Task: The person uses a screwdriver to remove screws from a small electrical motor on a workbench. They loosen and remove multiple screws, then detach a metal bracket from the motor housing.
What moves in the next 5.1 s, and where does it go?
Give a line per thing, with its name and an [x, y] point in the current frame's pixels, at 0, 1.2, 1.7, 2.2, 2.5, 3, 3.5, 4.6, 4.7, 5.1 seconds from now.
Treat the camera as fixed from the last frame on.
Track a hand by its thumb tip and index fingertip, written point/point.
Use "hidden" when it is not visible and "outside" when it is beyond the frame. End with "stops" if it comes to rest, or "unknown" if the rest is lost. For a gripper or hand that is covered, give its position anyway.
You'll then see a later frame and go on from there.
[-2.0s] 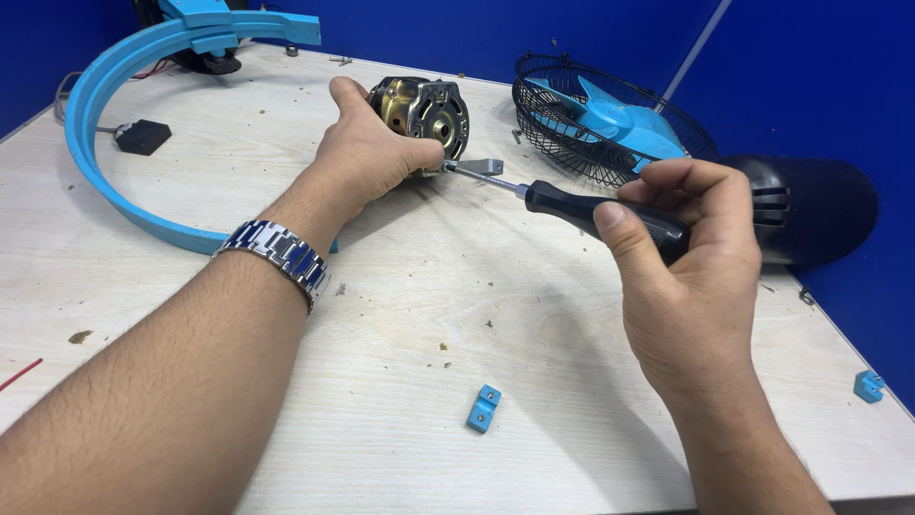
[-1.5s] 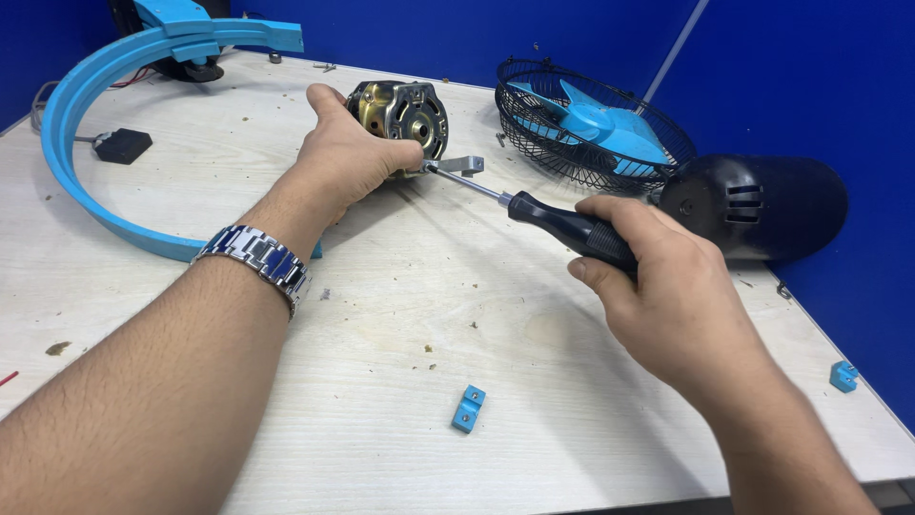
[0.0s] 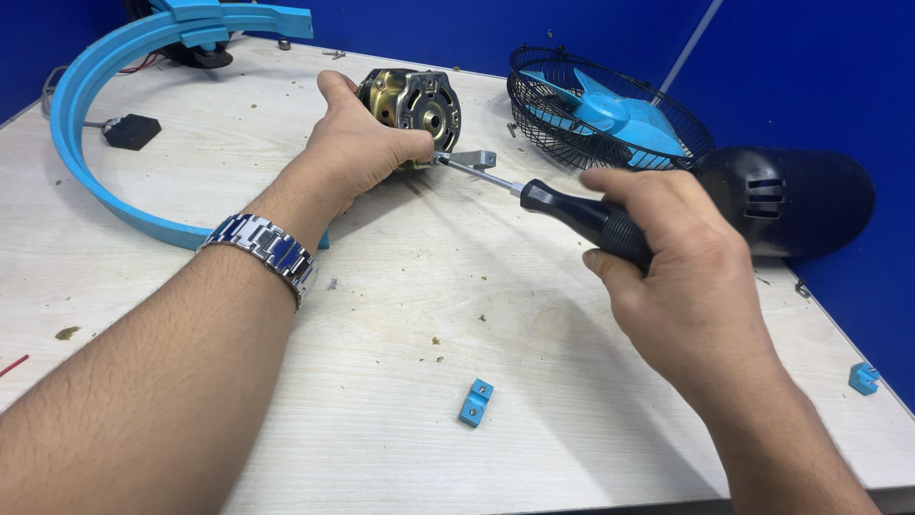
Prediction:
black-handled screwdriver: [539, 196] [539, 196] [537, 220] [528, 232] [533, 232] [540, 255] [527, 227] [463, 164] stops
right hand: [586, 255]/[590, 192] [621, 198]/[629, 185] [555, 266]/[544, 228] [529, 246]/[549, 244] [515, 270]/[520, 277] [522, 290]/[525, 298] [505, 248]/[509, 262] [444, 171]/[451, 174] stops

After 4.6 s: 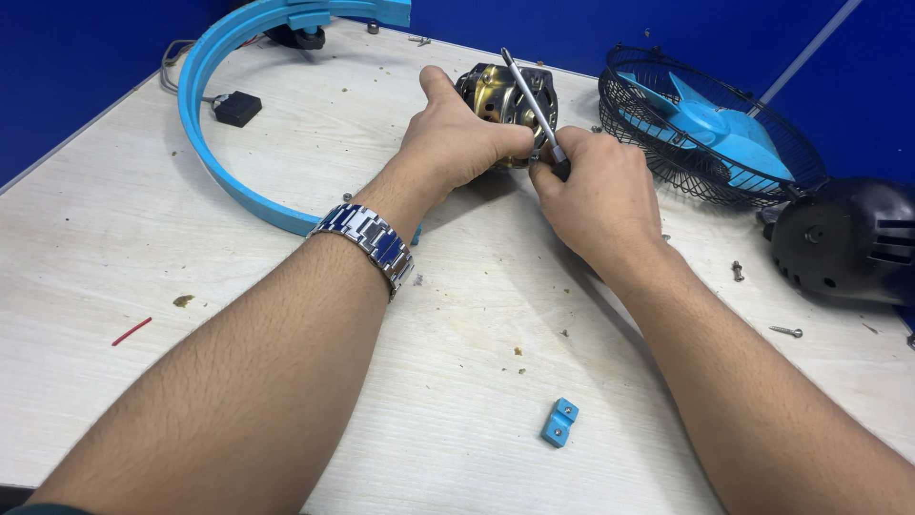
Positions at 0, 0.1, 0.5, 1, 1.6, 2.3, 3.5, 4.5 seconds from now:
black-handled screwdriver: [562, 166] [563, 167] [566, 165] [552, 170] [566, 169] [613, 156] [633, 223] [656, 203]
brass-coloured electric motor: [508, 110] [511, 111] [514, 114] [512, 113] [515, 111] [513, 111] [511, 113] [520, 128]
bent metal bracket: hidden hidden hidden hidden hidden [566, 212] [591, 223] [595, 213]
left hand: [529, 148]/[443, 76] [527, 151]/[445, 76] [525, 162]/[441, 72] [530, 153]/[446, 69] [531, 150]/[452, 72] [528, 152]/[456, 74] [544, 110]/[454, 91] [534, 156]/[478, 93]
right hand: [542, 172]/[547, 175] [538, 171]/[543, 175] [543, 171]/[545, 171] [541, 172]/[548, 159] [553, 181]/[552, 160] [573, 163]/[585, 160] [608, 243]/[606, 234] [608, 205]/[616, 202]

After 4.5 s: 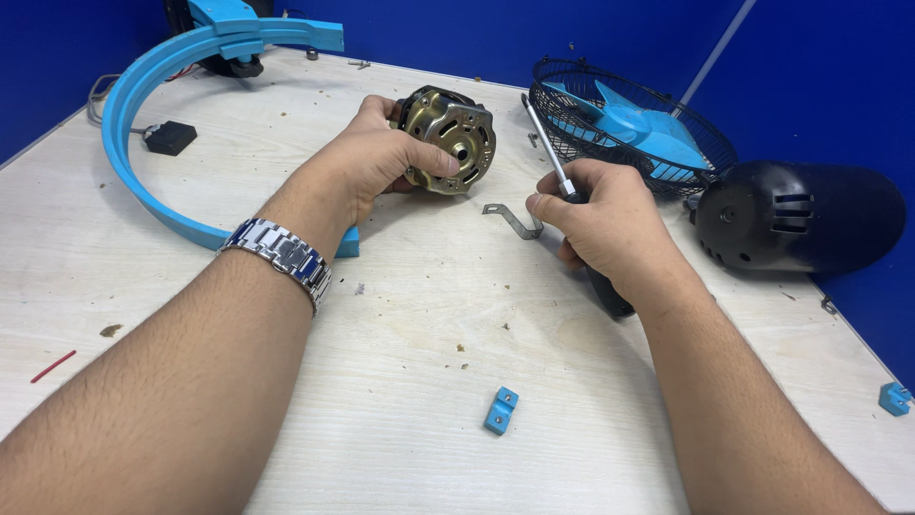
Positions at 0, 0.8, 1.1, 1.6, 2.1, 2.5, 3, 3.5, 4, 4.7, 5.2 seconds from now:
black-handled screwdriver: [573, 199] [557, 218] [561, 212] [544, 222] [508, 189] [507, 172] [515, 162] [519, 136] [536, 127] [531, 127] [534, 114]
right hand: [530, 204]/[539, 201] [562, 181]/[544, 179] [570, 174]/[542, 169] [541, 189]/[519, 176] [524, 209]/[516, 180] [524, 217]/[528, 179] [539, 211]/[535, 176] [541, 187]/[526, 131] [592, 166]/[535, 137] [570, 131]/[604, 149] [579, 173]/[581, 106]

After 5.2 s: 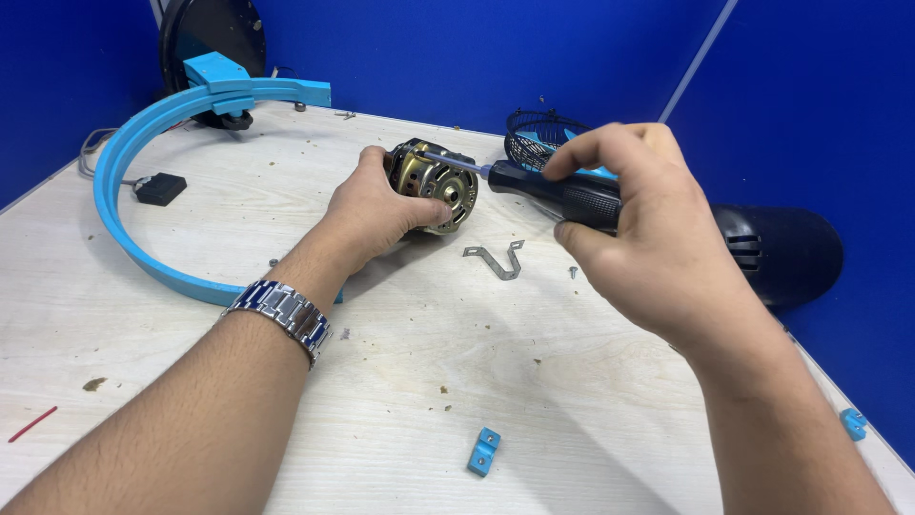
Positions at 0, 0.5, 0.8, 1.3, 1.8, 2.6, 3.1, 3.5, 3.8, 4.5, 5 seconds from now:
black-handled screwdriver: [510, 179] [513, 178] [518, 177] [514, 171] [520, 182] [519, 187] [519, 188] [524, 187] [519, 197] [513, 209] [514, 226]
left hand: [447, 216]/[400, 169] [448, 215]/[396, 164] [454, 203]/[402, 162] [455, 212]/[402, 162] [453, 217]/[403, 163] [453, 219]/[404, 163] [454, 220]/[391, 140] [453, 221]/[397, 137] [455, 222]/[398, 140] stops
right hand: [555, 231]/[553, 173] [600, 241]/[567, 216] [578, 175]/[619, 113] [553, 194]/[598, 133] [573, 215]/[592, 197] [579, 237]/[581, 210] [580, 202]/[584, 182] [580, 203]/[610, 165] [574, 248]/[563, 213] [579, 238]/[563, 224] [582, 248]/[588, 236]

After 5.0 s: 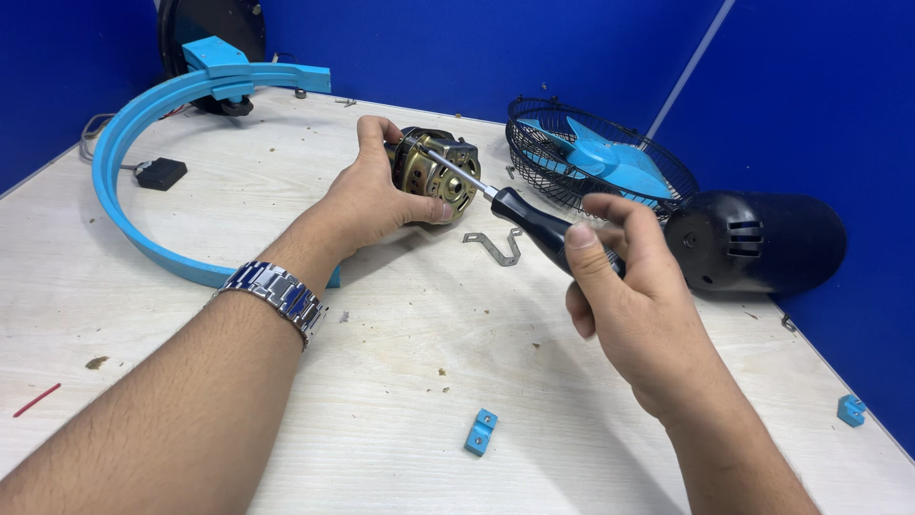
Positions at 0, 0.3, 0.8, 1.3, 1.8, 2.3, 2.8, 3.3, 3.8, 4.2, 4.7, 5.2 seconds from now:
black-handled screwdriver: [513, 207] [500, 233] [520, 196] [514, 192] [513, 184] [515, 189] [513, 186] [513, 196] [511, 196] [514, 200] [519, 205] [521, 210]
right hand: [581, 229]/[587, 218] [536, 273]/[546, 248] [567, 229]/[574, 209] [559, 228]/[570, 206] [583, 211]/[603, 188] [580, 199]/[577, 208] [600, 197]/[601, 182] [581, 264]/[554, 236] [589, 220]/[577, 213] [572, 272]/[586, 216] [569, 268]/[580, 245] [606, 220]/[590, 235]

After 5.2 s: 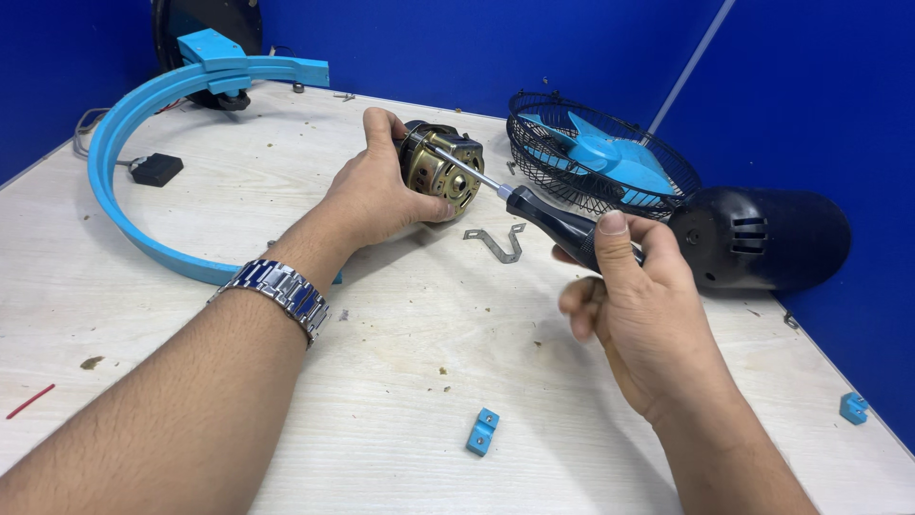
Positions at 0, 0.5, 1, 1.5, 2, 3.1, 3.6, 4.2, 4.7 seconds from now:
right hand: [613, 215]/[595, 231] [567, 266]/[589, 224] [590, 248]/[599, 231] [585, 231]/[599, 212] [578, 239]/[590, 214] [572, 234]/[575, 221] [571, 256]/[587, 216] [583, 239]/[586, 249] [578, 249]/[612, 200]

